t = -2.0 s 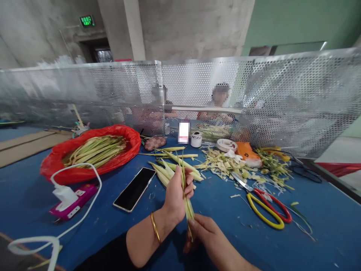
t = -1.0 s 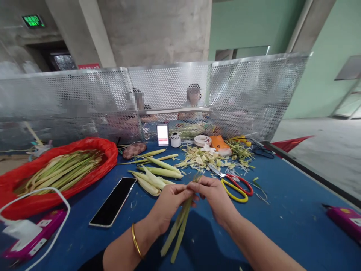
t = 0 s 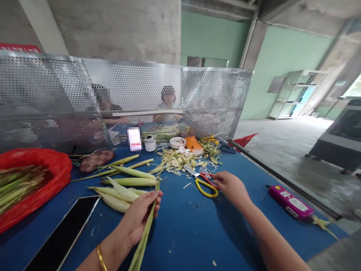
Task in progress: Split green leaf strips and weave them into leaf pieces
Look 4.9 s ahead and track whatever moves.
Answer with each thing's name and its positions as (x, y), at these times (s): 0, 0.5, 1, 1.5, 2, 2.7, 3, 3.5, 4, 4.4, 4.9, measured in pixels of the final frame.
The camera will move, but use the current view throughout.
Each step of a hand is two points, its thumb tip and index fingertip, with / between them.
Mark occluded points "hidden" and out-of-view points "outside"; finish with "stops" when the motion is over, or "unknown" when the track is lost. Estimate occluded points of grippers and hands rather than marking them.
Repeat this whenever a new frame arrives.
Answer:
bunch of green leaf strips: (149, 222) (153, 220) (151, 221) (167, 205) (151, 212) (144, 217) (148, 221) (138, 212) (138, 211) (138, 213) (145, 210)
thin white string: hidden hidden hidden (205, 165) (171, 186) (166, 204) (165, 202) (166, 187) (168, 190) (167, 186) (165, 195)
tangle of white strings: (211, 168) (214, 166) (218, 160) (206, 173) (181, 191) (186, 181) (199, 177) stops
left hand: (159, 193)/(160, 194) (164, 195)/(164, 198) (164, 195)/(163, 198) (178, 177)/(177, 183) (160, 185)/(161, 190) (154, 186)/(156, 188) (162, 190)/(162, 194) (147, 181)/(147, 183) stops
right hand: (215, 181)/(211, 182) (212, 165)/(213, 162) (212, 155)/(213, 152) (203, 162)/(204, 162) (176, 184)/(175, 184) (189, 178)/(191, 181) (164, 207)/(160, 200) (174, 184)/(176, 192) (175, 183)/(180, 190) (180, 175)/(181, 180) (171, 185)/(176, 192)

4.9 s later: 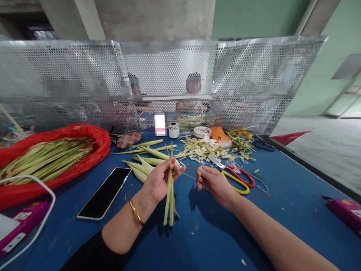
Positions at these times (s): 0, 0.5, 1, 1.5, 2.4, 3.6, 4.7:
bunch of green leaf strips: (170, 187) (167, 195) (170, 196) (170, 197) (182, 197) (171, 191) (171, 188)
thin white string: (191, 177) (175, 195) (180, 192) (178, 195) (189, 187) (199, 172) (196, 178)
left hand: (173, 160)/(174, 161) (182, 169)/(182, 171) (178, 167)/(180, 167) (182, 167)/(182, 169) (191, 169)/(191, 175) (193, 177)/(194, 183) (190, 176)/(193, 182)
right hand: (198, 168)/(201, 177) (215, 155)/(222, 165) (226, 161)/(224, 161) (231, 157)/(227, 152) (184, 189)/(186, 189) (209, 170)/(207, 176) (200, 179)/(203, 185)

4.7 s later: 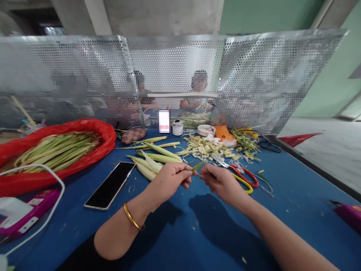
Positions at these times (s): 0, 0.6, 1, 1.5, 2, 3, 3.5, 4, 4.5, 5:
bunch of green leaf strips: (174, 183) (170, 181) (181, 190) (172, 181) (172, 182) (171, 181) (182, 192) (176, 186) (174, 188) (178, 189)
thin white string: (198, 175) (195, 173) (201, 186) (192, 177) (190, 178) (194, 170) (204, 180) (206, 171) (199, 169) (203, 176)
left hand: (192, 173)/(195, 178) (186, 167)/(188, 177) (196, 194)/(201, 203) (189, 170)/(187, 176) (189, 170)/(191, 173) (189, 166)/(192, 170) (200, 192)/(201, 197) (197, 179)/(196, 182) (192, 169)/(191, 172) (195, 171)/(194, 174)
right hand: (203, 176)/(206, 182) (203, 177)/(201, 182) (203, 178)/(205, 185) (197, 184)/(195, 190) (195, 188)/(191, 197) (201, 172)/(200, 177) (206, 165)/(208, 170) (214, 161)/(215, 167) (214, 163)/(214, 174) (215, 166)/(212, 164)

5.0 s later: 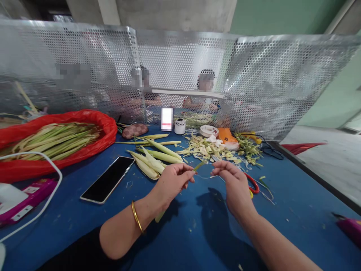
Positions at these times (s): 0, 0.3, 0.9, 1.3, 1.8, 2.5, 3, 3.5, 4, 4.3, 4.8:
bunch of green leaf strips: (177, 189) (180, 187) (181, 190) (180, 193) (180, 194) (179, 195) stops
right hand: (217, 168)/(214, 165) (202, 171)/(200, 176) (200, 174)/(204, 181) (201, 174)/(204, 180) (200, 175)/(202, 180) (204, 172)/(203, 178) (211, 166)/(209, 171) (212, 165)/(209, 169) (211, 166)/(210, 170) stops

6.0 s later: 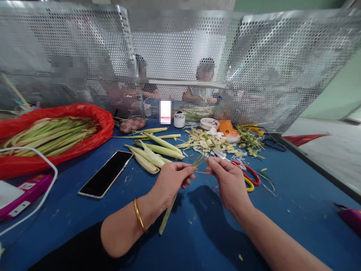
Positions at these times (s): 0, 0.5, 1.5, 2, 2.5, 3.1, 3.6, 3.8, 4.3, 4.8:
bunch of green leaf strips: (177, 193) (172, 187) (185, 200) (170, 178) (170, 180) (183, 188) (174, 177) (171, 174) (170, 174) (172, 177)
thin white string: (202, 172) (204, 166) (210, 189) (194, 172) (191, 176) (203, 184) (197, 170) (192, 171) (195, 169) (191, 168)
left hand: (199, 167)/(196, 172) (195, 167)/(194, 171) (208, 207)/(208, 210) (192, 162)/(192, 165) (191, 163)/(192, 167) (202, 193)/(201, 205) (193, 167)/(194, 171) (190, 165)/(192, 167) (190, 162)/(192, 164) (191, 168)/(195, 167)
right hand: (208, 159)/(207, 162) (218, 157)/(217, 162) (210, 167)/(212, 174) (198, 177)/(196, 185) (197, 194)/(190, 205) (208, 163)/(210, 172) (203, 165)/(206, 170) (197, 169)/(199, 179) (198, 166)/(196, 171) (201, 173)/(200, 186)

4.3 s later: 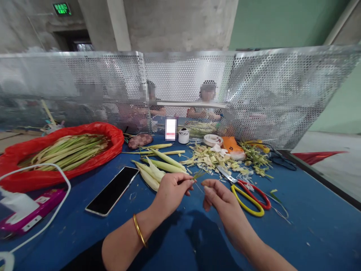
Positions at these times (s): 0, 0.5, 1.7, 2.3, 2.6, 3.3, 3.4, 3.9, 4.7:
bunch of green leaf strips: (175, 192) (177, 195) (189, 213) (177, 212) (177, 207) (181, 205) (178, 205) (178, 209) (180, 215)
thin white string: (200, 188) (196, 187) (213, 211) (198, 194) (198, 196) (201, 186) (197, 187) (196, 192) (199, 190)
left hand: (195, 181)/(197, 182) (196, 186)/(200, 185) (210, 222)/(213, 226) (197, 186)/(196, 186) (195, 192)/(200, 194) (199, 181)/(196, 184) (194, 177)/(192, 180) (195, 182)/(193, 183) (201, 187)/(198, 188)
right hand: (203, 185)/(201, 190) (206, 193)/(204, 207) (210, 189)/(213, 199) (200, 196)/(201, 208) (200, 206)/(205, 221) (204, 189)/(209, 201) (203, 193)/(208, 206) (203, 199)/(203, 210) (204, 191)/(205, 202)

